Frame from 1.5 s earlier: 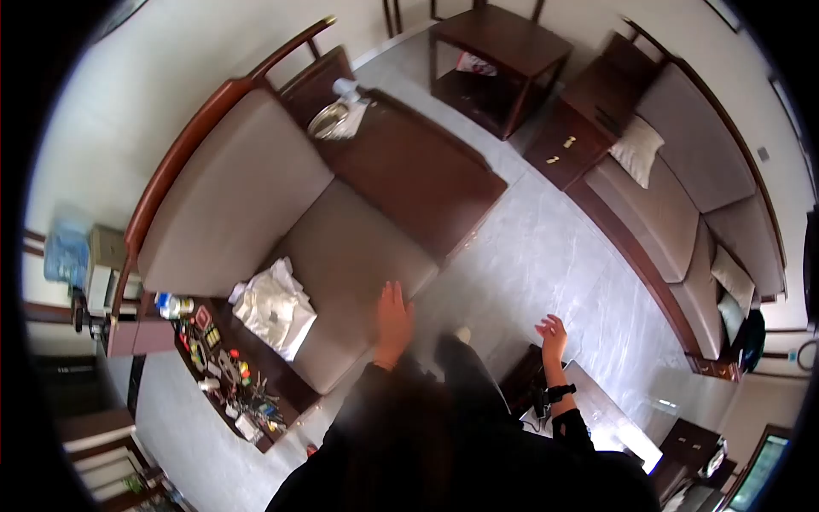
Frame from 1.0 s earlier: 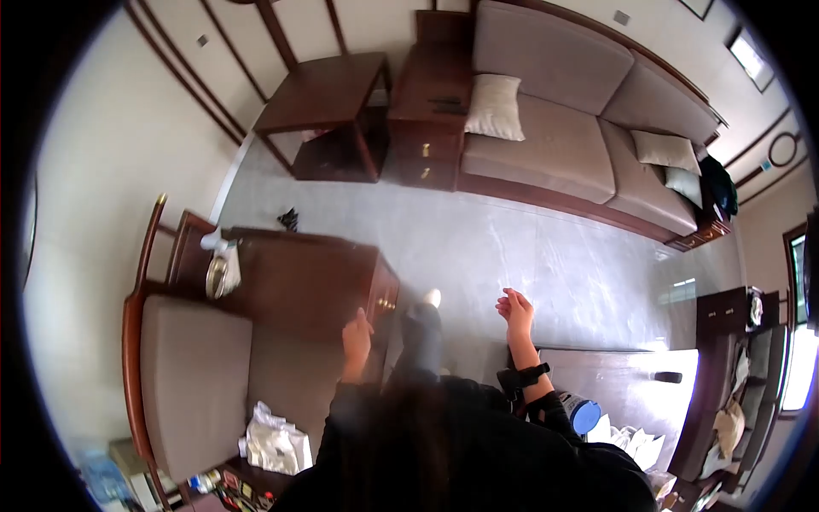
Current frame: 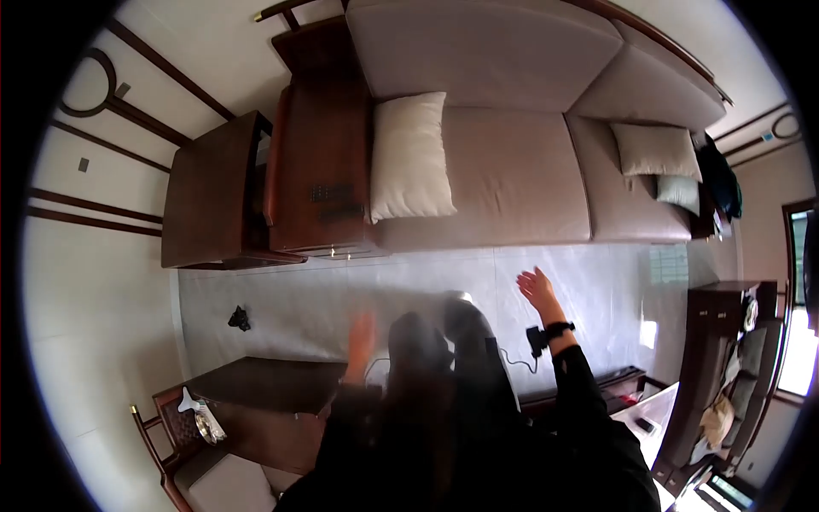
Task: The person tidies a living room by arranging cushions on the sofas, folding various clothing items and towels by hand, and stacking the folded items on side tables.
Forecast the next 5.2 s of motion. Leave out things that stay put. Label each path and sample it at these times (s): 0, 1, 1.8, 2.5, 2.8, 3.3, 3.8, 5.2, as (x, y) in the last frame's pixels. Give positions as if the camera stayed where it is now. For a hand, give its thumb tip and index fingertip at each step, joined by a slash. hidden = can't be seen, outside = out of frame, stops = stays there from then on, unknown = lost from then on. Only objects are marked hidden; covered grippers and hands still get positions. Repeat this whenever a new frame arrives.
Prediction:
beige cushion with chevron band: (409, 157) (415, 160) (502, 132) (470, 177) (466, 178) (455, 112) (442, 100) (481, 102)
left hand: (373, 318)/(371, 321) (363, 226)/(362, 227) (514, 143)/(505, 137) (452, 204)/(453, 191) (418, 195)/(412, 207) (404, 133)/(391, 127) (411, 115)/(401, 96) (543, 230)/(540, 234)
right hand: (535, 266)/(520, 272) (435, 144)/(440, 152) (535, 192)/(525, 196) (530, 179)/(538, 168) (520, 159)/(521, 170) (520, 112)/(521, 116) (491, 102)/(502, 106) (695, 222)/(696, 230)

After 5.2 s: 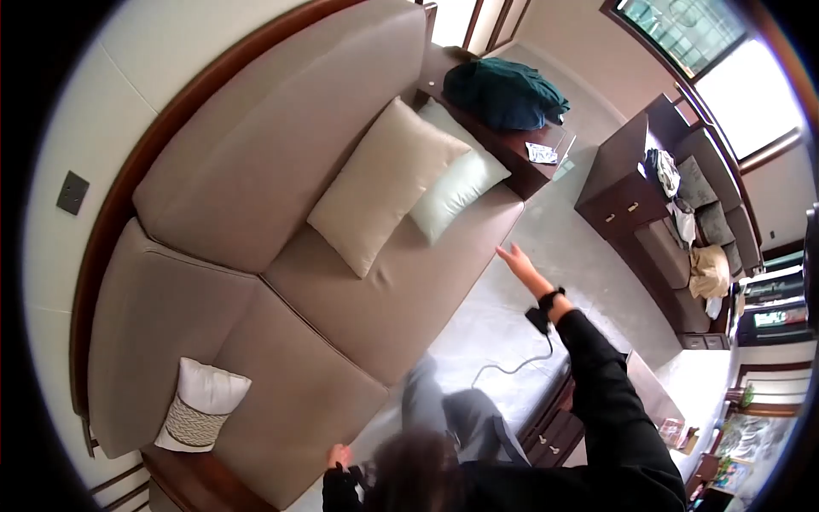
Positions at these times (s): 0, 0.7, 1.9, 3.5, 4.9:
beige cushion with chevron band: (381, 183) (369, 187) (348, 278) (252, 301) (252, 301)
pale green satin cushion: (458, 179) (458, 179) (458, 179) (428, 169) (428, 243)
left hand: (342, 434)/(344, 435) (350, 290)/(324, 284) (318, 335)/(310, 336) (384, 355)/(367, 348) (414, 271)/(406, 272)
right hand: (496, 251)/(512, 240) (409, 179)/(416, 174) (382, 215)/(379, 205) (463, 175)/(465, 174) (471, 218)/(470, 230)

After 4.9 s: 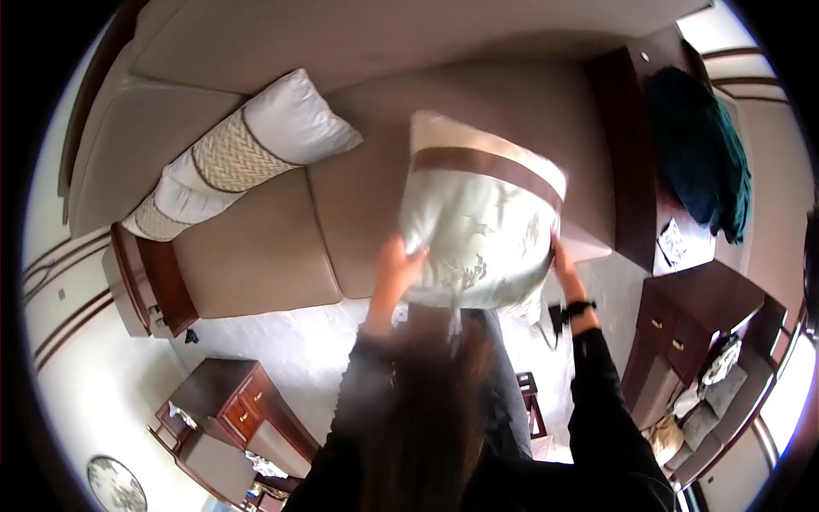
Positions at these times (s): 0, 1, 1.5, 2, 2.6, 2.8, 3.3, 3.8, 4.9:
beige cushion with chevron band: (246, 148) (246, 148) (246, 148) (246, 148) (246, 148) (243, 147) (269, 136) stops
pale green satin cushion: (481, 218) (483, 165) (488, 60) (536, 55) (493, 60) (494, 61) stops
left hand: (430, 252)/(422, 242) (438, 206)/(424, 191) (442, 99)/(401, 78) (482, 68)/(460, 52) (417, 87)/(400, 73) (323, 97)/(310, 72) (318, 81)/(321, 70) (382, 215)/(381, 195) (734, 270)/(759, 245)
right hand: (549, 233)/(538, 236) (553, 175)/(559, 162) (555, 89)/(565, 72) (602, 74)/(614, 70) (558, 76)/(573, 71) (554, 91)/(574, 87) (526, 184)/(542, 178) (554, 284)/(571, 268) (595, 415)/(584, 412)

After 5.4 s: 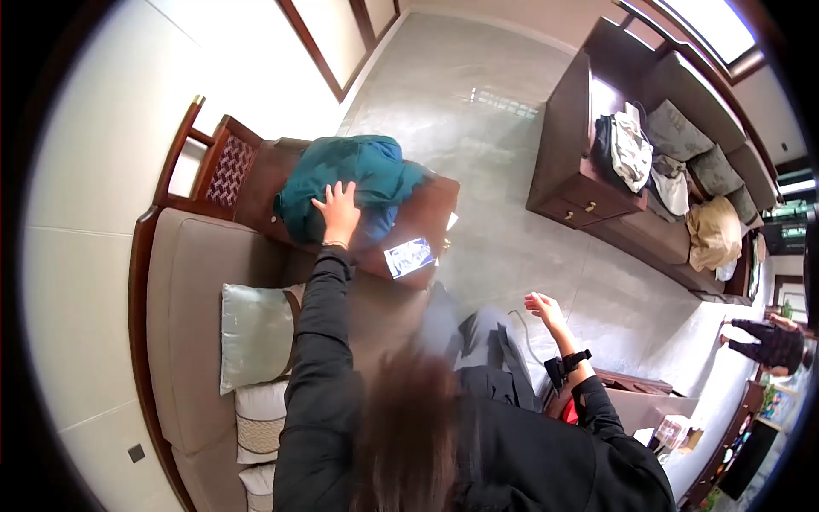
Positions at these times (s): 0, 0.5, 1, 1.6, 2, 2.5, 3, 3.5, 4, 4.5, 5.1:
teal vest with blue lining: (348, 186) (270, 185) (158, 270) (223, 448) (268, 495) (282, 457) (275, 437) (288, 424) (311, 410) (287, 468) (262, 451)
left hand: (352, 208)/(350, 183) (210, 222)/(203, 221) (96, 336)/(94, 332) outside outside outside (342, 487)/(336, 477) outside outside/(325, 506) outside outside
right hand: (533, 293)/(526, 299) (506, 244)/(500, 256) (365, 236)/(359, 218) (220, 388)/(213, 378) outside/(258, 497) (248, 493)/(249, 492) (226, 480)/(220, 479) (262, 401)/(262, 403) (263, 426)/(260, 438) (286, 424)/(272, 387) (224, 506)/(213, 485)

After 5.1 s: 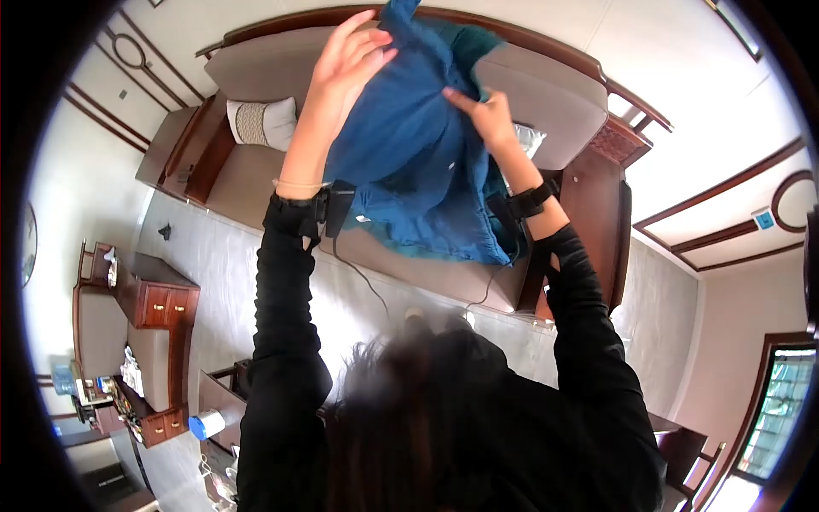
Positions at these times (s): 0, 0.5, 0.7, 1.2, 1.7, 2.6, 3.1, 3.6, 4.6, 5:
teal vest with blue lining: (422, 147) (461, 110) (472, 110) (417, 136) (453, 199) (408, 229) (414, 227) (417, 229) (439, 214) (423, 224)
left hand: (376, 64)/(374, 34) (385, 203)/(377, 192) (345, 141)/(340, 145) (224, 42)/(222, 30) (376, 109)/(380, 83) (370, 283)/(359, 274) (408, 272)/(408, 266) (377, 275)/(376, 278) (410, 230)/(407, 213) (384, 196)/(390, 202)
right hand: (448, 94)/(458, 89) outside (636, 23)/(621, 23) (615, 223)/(620, 209) (517, 265)/(528, 271) (375, 240)/(387, 229) (430, 215)/(437, 207) (401, 205)/(394, 194) (491, 209)/(498, 208) (427, 272)/(428, 263)

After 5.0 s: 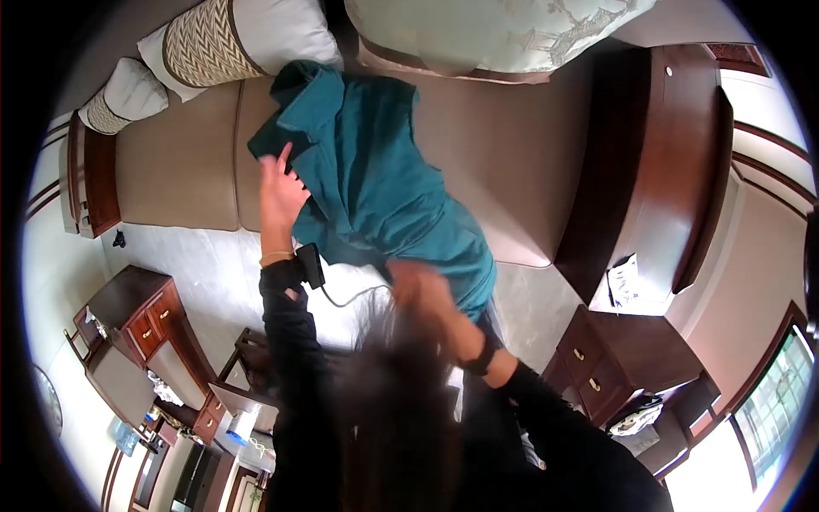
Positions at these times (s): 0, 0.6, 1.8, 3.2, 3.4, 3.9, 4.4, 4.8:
teal vest with blue lining: (377, 179) (389, 182) (350, 185) (342, 182) (342, 188) (232, 211) (260, 240) (378, 244)
left hand: (278, 156)/(301, 148) (332, 134)/(343, 132) (299, 154)/(293, 131) (263, 191)/(274, 187) (270, 186)/(251, 170) (146, 234)/(150, 203) (197, 306)/(172, 277) (335, 335)/(320, 313)
right hand: (406, 278)/(404, 256) (488, 242)/(492, 230) (341, 102)/(321, 83) (386, 137)/(389, 137) (381, 134)/(399, 120) (295, 122)/(299, 71) (459, 254)/(445, 179) (489, 287)/(484, 265)

